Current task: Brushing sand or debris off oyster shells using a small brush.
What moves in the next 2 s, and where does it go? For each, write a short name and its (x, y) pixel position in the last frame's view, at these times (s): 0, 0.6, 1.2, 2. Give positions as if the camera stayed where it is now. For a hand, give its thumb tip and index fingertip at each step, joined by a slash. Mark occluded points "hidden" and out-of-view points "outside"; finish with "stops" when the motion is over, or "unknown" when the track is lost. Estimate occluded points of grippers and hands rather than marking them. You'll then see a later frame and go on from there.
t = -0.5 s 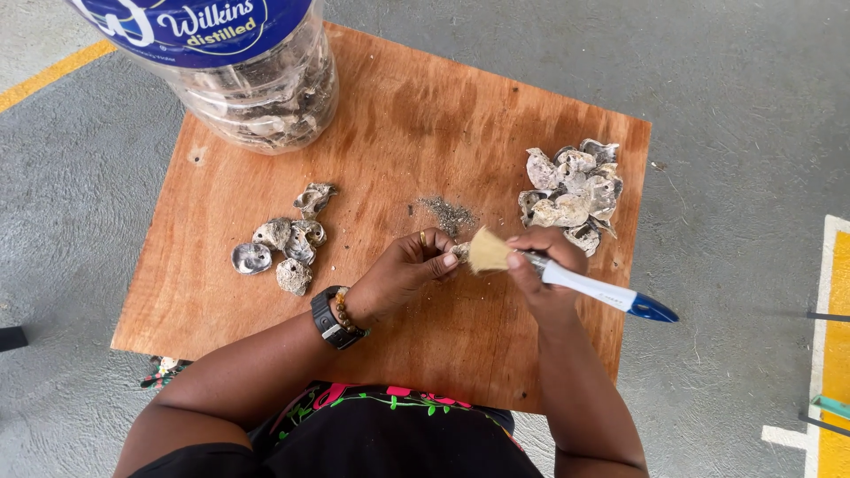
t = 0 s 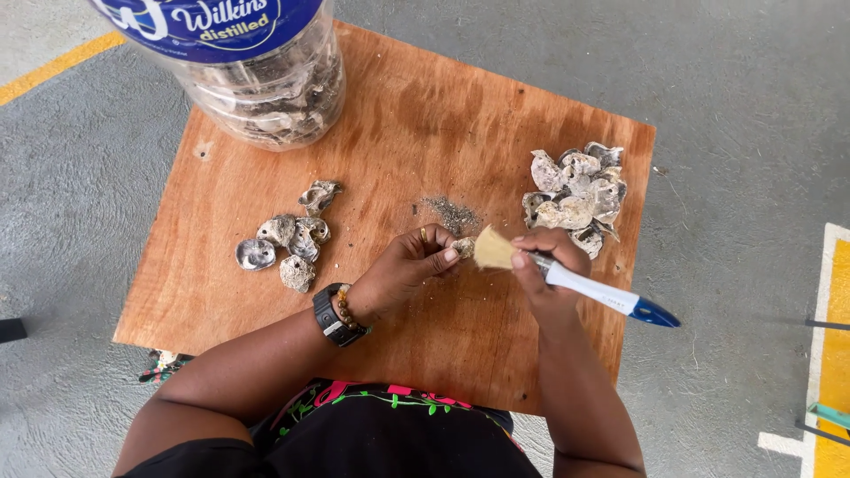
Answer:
paintbrush with white and blue handle: (576, 281) (557, 284) stops
right hand: (515, 250)/(520, 245) (496, 260)/(500, 255) (494, 244)/(500, 248) (495, 257)/(501, 254)

